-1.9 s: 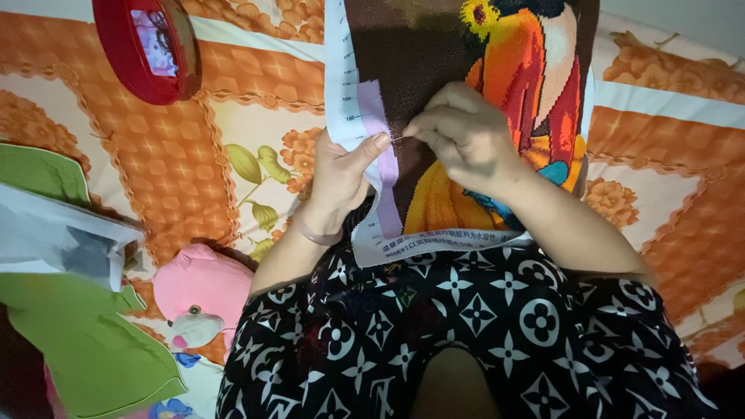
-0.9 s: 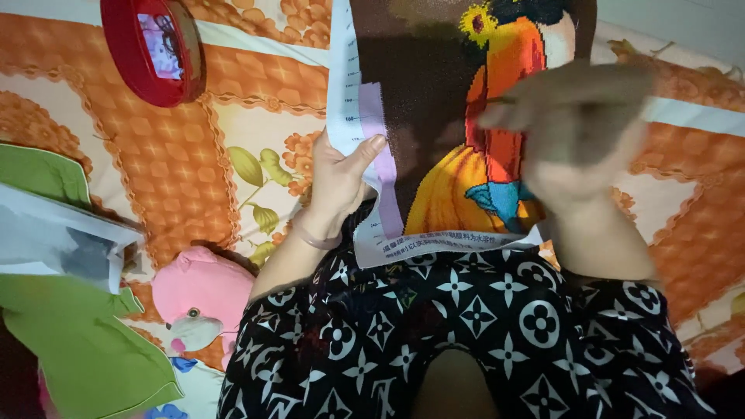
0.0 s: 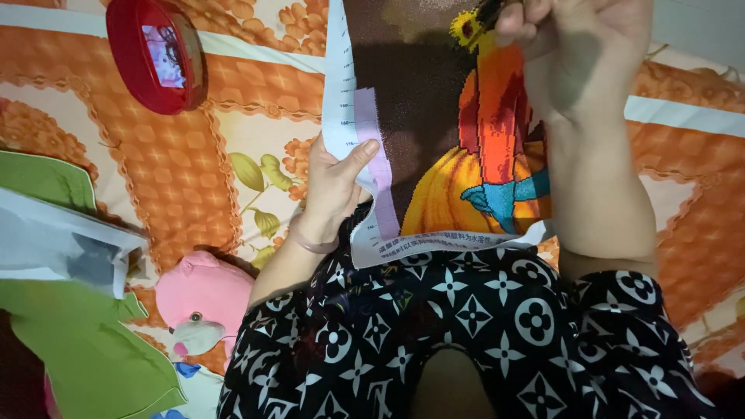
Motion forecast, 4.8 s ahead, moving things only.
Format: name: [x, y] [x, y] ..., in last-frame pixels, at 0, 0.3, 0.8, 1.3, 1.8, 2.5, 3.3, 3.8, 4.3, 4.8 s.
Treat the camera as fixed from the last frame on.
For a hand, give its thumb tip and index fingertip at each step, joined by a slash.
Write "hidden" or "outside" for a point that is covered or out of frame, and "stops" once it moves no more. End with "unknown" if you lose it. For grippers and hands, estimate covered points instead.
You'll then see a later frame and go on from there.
sewing needle with dark thread: hidden hidden [423, 156] [389, 141] [390, 139] [394, 143] [390, 139] stops
right hand: outside/[550, 8] [469, 109]/[455, 120] [432, 146]/[430, 154] [421, 143]/[405, 146] [409, 132]/[402, 137] [413, 130]/[406, 138] [604, 85]/[608, 85] [413, 131]/[404, 135] [407, 138]/[403, 141] [412, 120]/[403, 129]

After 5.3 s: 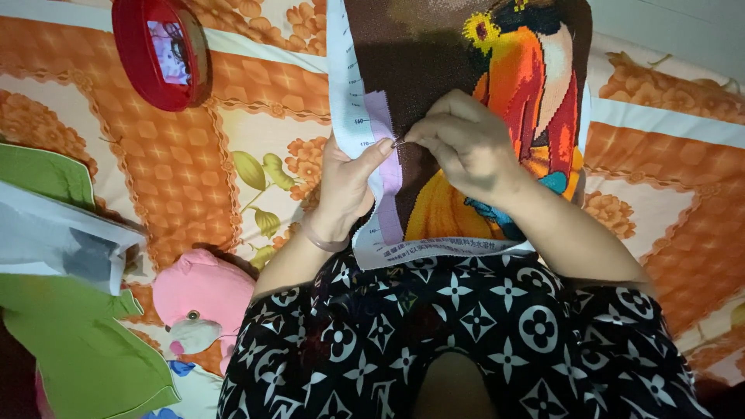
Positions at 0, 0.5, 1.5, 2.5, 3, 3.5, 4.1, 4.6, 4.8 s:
sewing needle with dark thread: [399, 143] [406, 141] [421, 135] [401, 131] [399, 129] [402, 134] stops
left hand: [392, 142]/[377, 137] [394, 144]/[375, 132] [384, 125]/[381, 115] [392, 124]/[387, 121] [390, 132]/[387, 125] [397, 132]/[388, 133] stops
right hand: [419, 126]/[412, 135] [416, 140]/[394, 143] [436, 128]/[429, 131] [430, 138]/[416, 136] [420, 127]/[416, 125] [425, 123]/[416, 129] [439, 122]/[417, 128] [432, 121]/[417, 128] [424, 124]/[415, 128]

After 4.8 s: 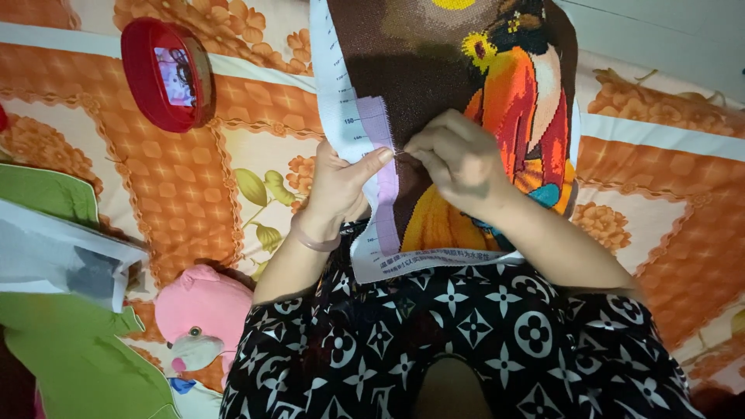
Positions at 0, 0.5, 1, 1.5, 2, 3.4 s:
left hand: [394, 152]/[383, 148] [390, 147]/[382, 150] [384, 147]/[374, 145] [388, 135]/[380, 116] [385, 142]/[376, 117] [386, 142]/[379, 129]
right hand: [418, 142]/[410, 146] [402, 154]/[394, 161] [476, 295]/[469, 283] [433, 173]/[425, 174] [428, 144]/[422, 150] [419, 132]/[412, 140]

